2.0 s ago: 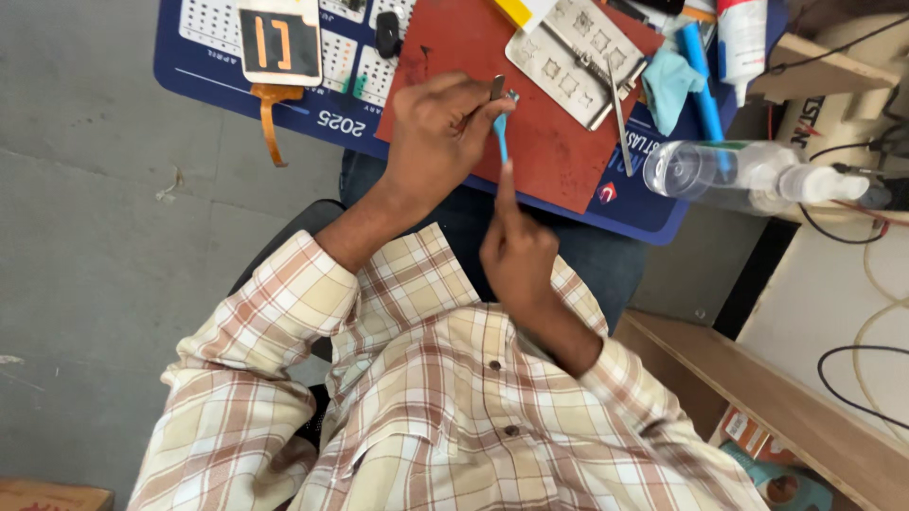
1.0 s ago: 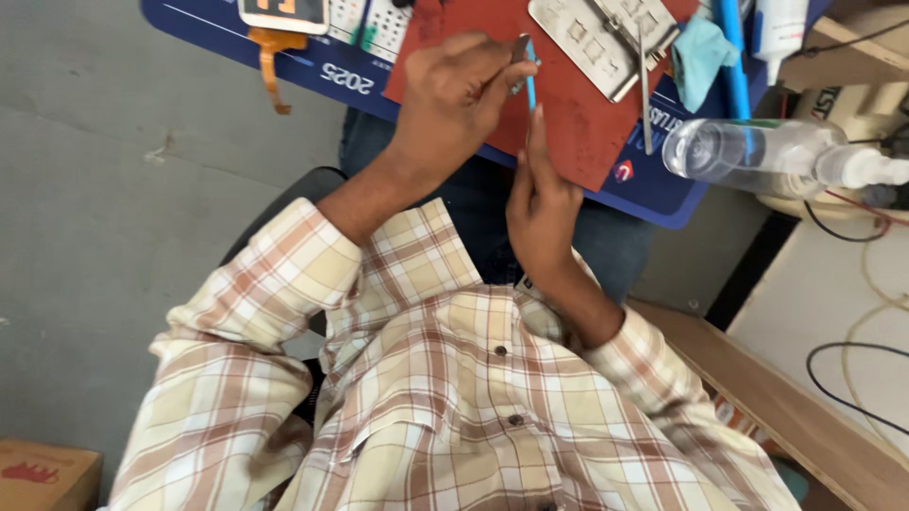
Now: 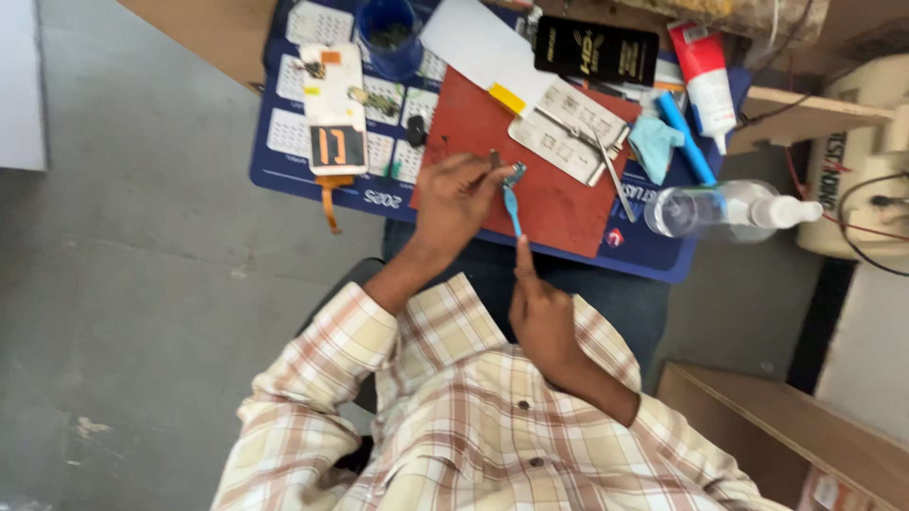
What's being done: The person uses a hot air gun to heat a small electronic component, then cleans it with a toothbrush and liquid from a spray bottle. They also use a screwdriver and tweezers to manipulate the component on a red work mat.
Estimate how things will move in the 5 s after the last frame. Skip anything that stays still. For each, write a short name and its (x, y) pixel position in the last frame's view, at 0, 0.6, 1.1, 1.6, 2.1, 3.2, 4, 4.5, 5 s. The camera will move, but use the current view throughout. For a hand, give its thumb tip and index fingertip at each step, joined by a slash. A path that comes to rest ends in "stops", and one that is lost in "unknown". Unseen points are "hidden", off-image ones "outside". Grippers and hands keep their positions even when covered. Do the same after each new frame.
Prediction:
blue and green toothbrush: (518, 231) (528, 183) (570, 209) (559, 225) (560, 221) (513, 229) (496, 235) (530, 231) (529, 230)
metal tweezers: (494, 160) (496, 162) (491, 166) (453, 153) (471, 161) (494, 184) (475, 175) (461, 166) (463, 160)
small blue circuit board: (516, 173) (509, 176) (510, 178) (509, 167) (493, 181) hidden hidden (477, 191) (476, 191)
left hand: (509, 168)/(501, 164) (510, 170)/(504, 165) (508, 174)/(493, 169) (434, 136)/(439, 148) (482, 162)/(478, 156) (502, 187)/(499, 175) (489, 176)/(478, 167) (476, 160)/(454, 156) (480, 165)/(462, 160)
right hand: (521, 275)/(529, 228) (533, 237)/(540, 194) (567, 240)/(580, 208) (555, 259)/(566, 232) (555, 256)/(566, 228) (520, 258)/(523, 229) (503, 263)/(507, 230) (529, 258)/(538, 231) (529, 258)/(538, 230)

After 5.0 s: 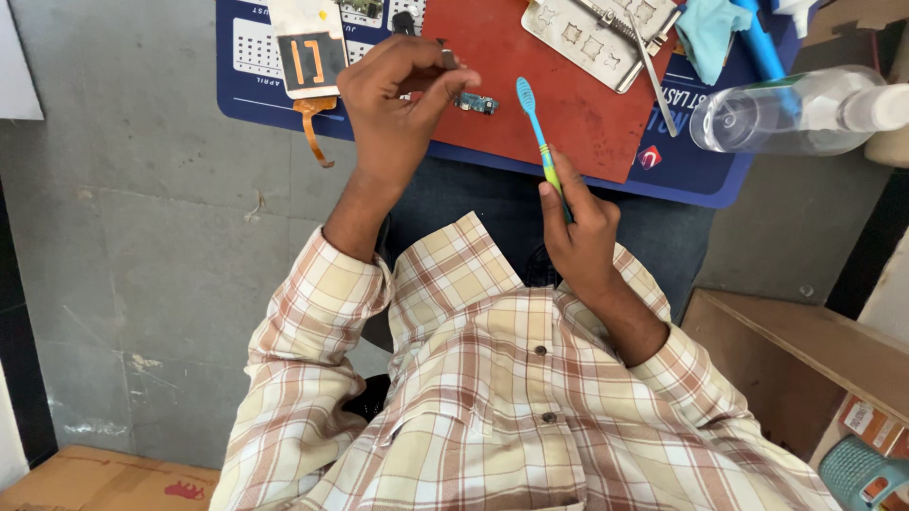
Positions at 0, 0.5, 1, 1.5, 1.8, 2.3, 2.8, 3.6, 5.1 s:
blue and green toothbrush: (544, 148) (506, 118) (507, 119) (544, 157) (508, 120) (529, 71) (544, 110) (549, 98) (550, 107)
metal tweezers: (450, 62) (470, 71) (445, 63) (449, 52) (449, 41) (454, 41) (441, 27) (417, 34) (447, 70)
small blue circuit board: (477, 104) (482, 99) (477, 99) (492, 96) (486, 96) (489, 103) (484, 121) stops
left hand: (472, 67)/(450, 63) (482, 76)/(460, 75) (473, 60)/(450, 65) (471, 50)/(443, 62) (470, 33)/(441, 52) (468, 26)/(443, 40) (449, 10)/(434, 20) (425, 22)/(410, 23) (455, 67)/(449, 64)
right hand: (545, 182)/(555, 147) (513, 173)/(520, 119) (518, 166)/(524, 110) (560, 201)/(550, 144) (542, 165)/(521, 114) (550, 111)/(541, 65) (564, 137)/(546, 112) (572, 122)/(554, 101) (576, 129)/(566, 114)

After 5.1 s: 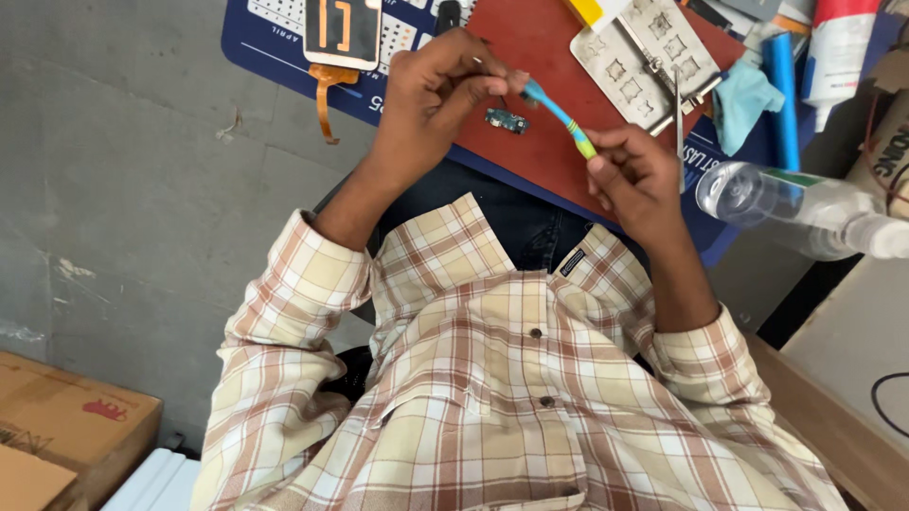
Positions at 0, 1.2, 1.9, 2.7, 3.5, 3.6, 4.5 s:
blue and green toothbrush: (572, 128) (561, 151) (558, 157) (589, 175) (543, 132) (557, 131) (561, 149)
metal tweezers: (491, 80) (493, 71) (495, 81) (490, 82) (502, 86) (498, 83) (510, 107)
small blue circuit board: (506, 121) (503, 122) (499, 127) (507, 130) (511, 121) (507, 117) (523, 133)
left hand: (500, 79)/(495, 73) (510, 75)/(500, 68) (513, 89)/(502, 88) (513, 84)/(502, 85) (522, 90)/(510, 88) (520, 86)/(509, 83) (529, 112)/(519, 105)
right hand: (593, 159)/(586, 138) (598, 168)/(572, 134) (594, 186)/(574, 150) (619, 202)/(598, 167) (576, 159)/(561, 125) (587, 158)/(570, 123) (583, 176)/(577, 146)

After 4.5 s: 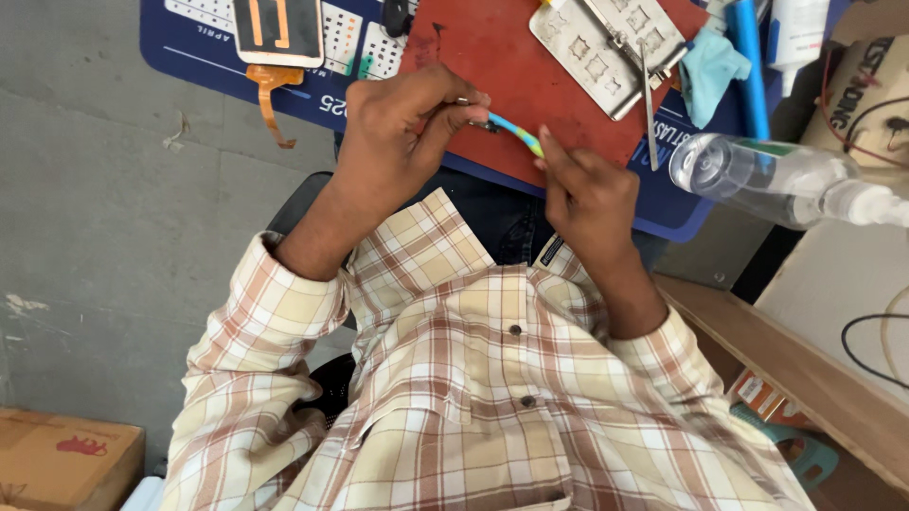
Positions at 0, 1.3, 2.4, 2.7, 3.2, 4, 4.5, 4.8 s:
blue and green toothbrush: (525, 136) (541, 114) (588, 103) (592, 103) (567, 93) (516, 130) (503, 142) (492, 133)
metal tweezers: (463, 101) (463, 92) (476, 102) (446, 73) (399, 55) (395, 47) (374, 47) (358, 43)
small blue circuit board: (483, 125) (493, 122) (500, 125) (500, 123) (480, 90) (461, 95) (449, 85) (434, 78)
left hand: (484, 104)/(472, 98) (477, 97)/(465, 92) (487, 111)/(481, 101) (465, 74)/(454, 75) (402, 32)/(391, 34) (402, 32)/(385, 26) (363, 17)/(353, 22) (339, 5)/(329, 10)
right hand: (551, 163)/(541, 133) (522, 144)/(528, 126) (550, 133)/(546, 119) (554, 131)/(548, 119) (554, 134)/(545, 121) (527, 160)/(533, 128) (522, 171)/(522, 140) (511, 163)/(511, 133)

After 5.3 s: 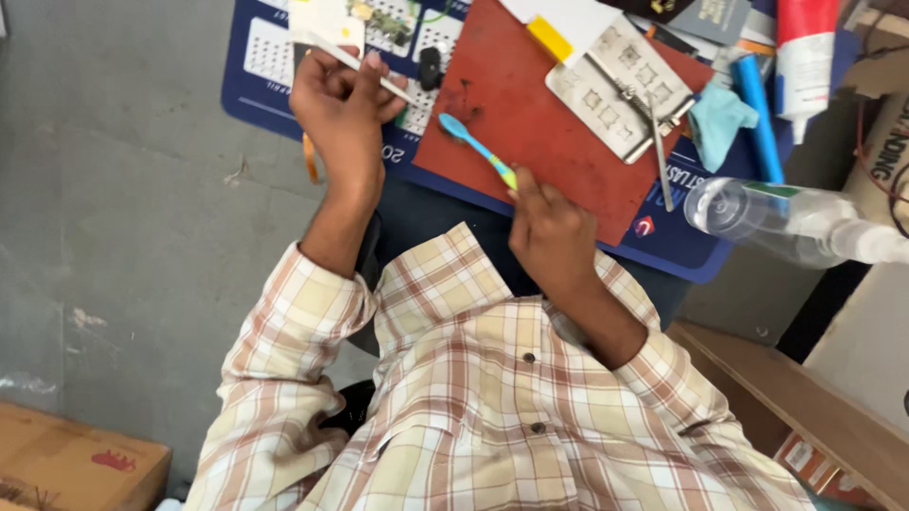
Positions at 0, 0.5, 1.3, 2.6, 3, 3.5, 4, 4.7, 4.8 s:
blue and green toothbrush: (501, 168) (505, 138) (518, 159) (525, 160) (535, 152) (516, 160) (532, 169) (776, 41) (743, 43)
metal tweezers: (362, 68) (393, 74) (430, 77) (469, 112) (473, 113) (467, 111) (468, 116) (424, 115) (403, 120)
small blue circuit board: (466, 111) (471, 95) (463, 129) (503, 142) (502, 144) (501, 143) (500, 146) (535, 143) (535, 143)
left hand: (373, 51)/(358, 54) (399, 56)/(380, 47) (444, 75)/(432, 70) (495, 111)/(489, 111) (494, 119)/(485, 118) (490, 119)/(481, 120) (488, 120)/(479, 117) (440, 114)/(420, 101) (432, 109)/(421, 100)
right hand: (513, 189)/(513, 159) (519, 166)/(523, 140) (549, 175)/(536, 153) (582, 204)/(544, 160) (588, 198)/(552, 158) (566, 204)/(530, 162) (558, 210)/(556, 165) (532, 286)/(783, 40) (543, 292)/(717, 41)

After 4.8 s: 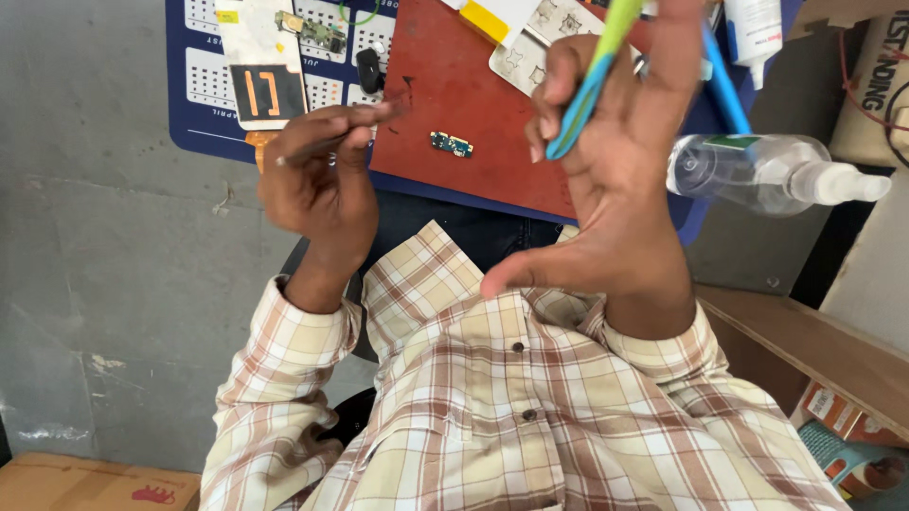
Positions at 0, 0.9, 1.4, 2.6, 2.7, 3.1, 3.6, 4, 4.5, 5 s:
blue and green toothbrush: (614, 31) (504, 1) (500, 10) outside outside outside stops
metal tweezers: (334, 141) (486, 210) (499, 200) (409, 88) (414, 93) (456, 121) (483, 96) (473, 99) (478, 111) (490, 127)
clear spray bottle: (764, 175) (764, 175) (764, 175) (764, 175) (764, 175) (764, 175) (798, 164) (657, 182) (577, 169) (597, 152)
left hand: (362, 123)/(348, 117) (509, 218)/(499, 210) (515, 214)/(500, 206) (429, 98)/(445, 96) (436, 101)/(451, 100) (452, 132)/(471, 124) (456, 117)/(457, 102) (447, 119)/(448, 105) (436, 135)/(442, 135) (443, 157)/(452, 151)
right hand: (495, 300)/(622, 18) (460, 232)/(462, 59) (464, 222)/(468, 61) (598, 74)/outside (595, 70)/outside (580, 142)/(599, 110) (782, 121)/outside (617, 174)/(730, 84) (534, 167)/(567, 76) (558, 151)/(598, 65)

